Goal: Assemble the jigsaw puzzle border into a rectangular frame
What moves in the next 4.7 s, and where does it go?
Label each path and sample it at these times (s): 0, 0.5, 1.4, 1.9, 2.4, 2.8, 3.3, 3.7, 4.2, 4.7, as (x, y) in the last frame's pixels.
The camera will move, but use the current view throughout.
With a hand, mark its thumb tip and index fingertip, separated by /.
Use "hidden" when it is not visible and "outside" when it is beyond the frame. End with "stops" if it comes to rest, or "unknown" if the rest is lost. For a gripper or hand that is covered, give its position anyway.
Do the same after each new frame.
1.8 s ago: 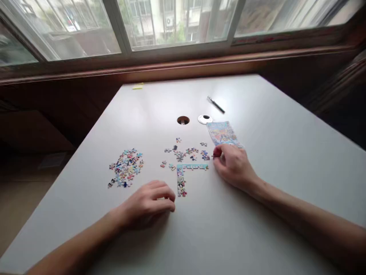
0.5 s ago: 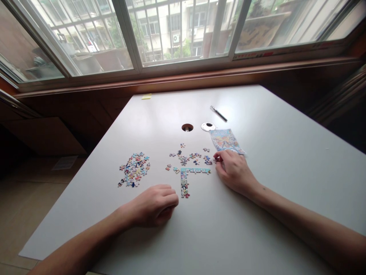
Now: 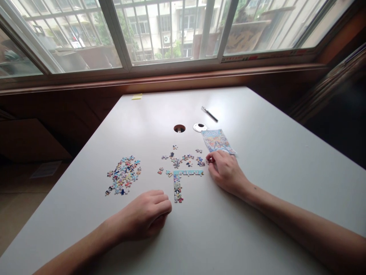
left hand: (161, 214)/(162, 220) (159, 216)/(160, 223) (159, 225)/(152, 229) (160, 223)/(153, 229) (160, 225)/(154, 226) (160, 225)/(155, 225) (160, 226)/(155, 226) (159, 226)/(154, 227) (167, 187)/(165, 192) (180, 160)/(178, 160)

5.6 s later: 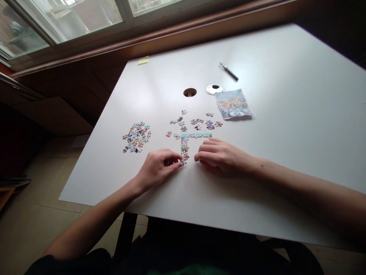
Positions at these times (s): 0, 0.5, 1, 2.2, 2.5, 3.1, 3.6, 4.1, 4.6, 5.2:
right hand: (203, 161)/(197, 163) (202, 164)/(192, 163) (202, 164)/(188, 159) (201, 164)/(188, 159) stops

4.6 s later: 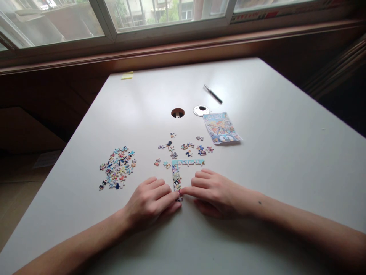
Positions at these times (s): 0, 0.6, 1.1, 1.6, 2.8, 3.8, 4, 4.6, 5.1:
left hand: (179, 202)/(179, 195) (180, 202)/(178, 196) (180, 203)/(178, 197) (180, 202)/(178, 197) (177, 203)/(178, 201) (169, 194)/(171, 196) (175, 196)/(176, 189) (171, 196)/(173, 192) (160, 186)/(164, 186)
right hand: (197, 203)/(181, 195) (198, 202)/(184, 196) (198, 202)/(182, 195) (197, 202)/(182, 194) (197, 201)/(183, 195) (199, 191)/(189, 190) (196, 193)/(187, 191) (196, 197)/(182, 191) (196, 196)/(193, 195)

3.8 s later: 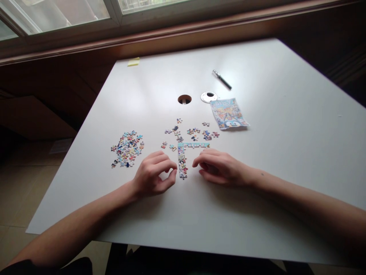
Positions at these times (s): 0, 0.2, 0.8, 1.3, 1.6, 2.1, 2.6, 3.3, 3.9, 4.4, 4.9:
left hand: (175, 170)/(177, 172) (180, 174)/(182, 167) (177, 173)/(179, 170) (167, 165)/(170, 164) (158, 152)/(159, 142) (158, 152)/(162, 152) (163, 152)/(166, 149) (158, 170)/(158, 171) (162, 139)/(165, 137) (168, 131)/(172, 132) (183, 135)/(188, 134)
right hand: (203, 170)/(194, 169) (201, 172)/(192, 170) (200, 176)/(187, 170) (200, 175)/(197, 174) (199, 175)/(203, 177) (199, 175)/(204, 177) (200, 175)/(206, 178) stops

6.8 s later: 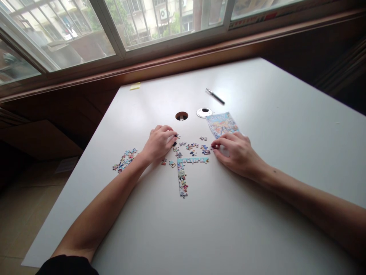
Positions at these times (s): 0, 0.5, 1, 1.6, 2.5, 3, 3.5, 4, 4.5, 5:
left hand: (176, 138)/(178, 136) (172, 137)/(176, 138) (194, 142)/(198, 142) (204, 135)/(207, 132) (188, 140)/(191, 135) (176, 155)/(181, 153) (172, 148)/(173, 150) (160, 161)/(161, 159) (162, 163)/(163, 161) (164, 164)/(168, 163)

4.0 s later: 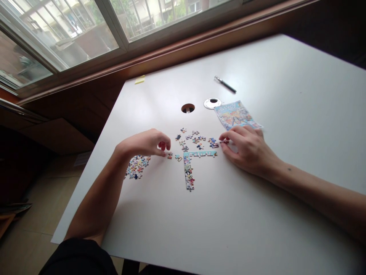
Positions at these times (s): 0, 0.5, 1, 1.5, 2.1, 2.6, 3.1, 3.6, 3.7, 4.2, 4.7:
orange and teal jigsaw edge piece: (170, 155) (170, 155) (173, 156) (172, 191) (195, 199) (193, 196) (193, 194) (193, 194) (192, 194) (192, 197) (192, 197)
left hand: (166, 155)/(167, 153) (168, 158)/(169, 155) (170, 158)/(173, 157) (170, 193)/(167, 194) (191, 205)/(189, 201) (188, 196)/(189, 197) (186, 194)/(188, 195) (186, 205)/(190, 200) (187, 206)/(190, 200) (185, 209)/(190, 204) (188, 199)/(186, 198)
right hand: (223, 143)/(222, 142) (224, 143)/(222, 143) (224, 144)/(222, 143) (224, 143)/(221, 143) (223, 143)/(221, 143) (223, 144)/(221, 144) (224, 144)/(220, 144) (211, 189)/(191, 184) (211, 191)/(192, 186) stops

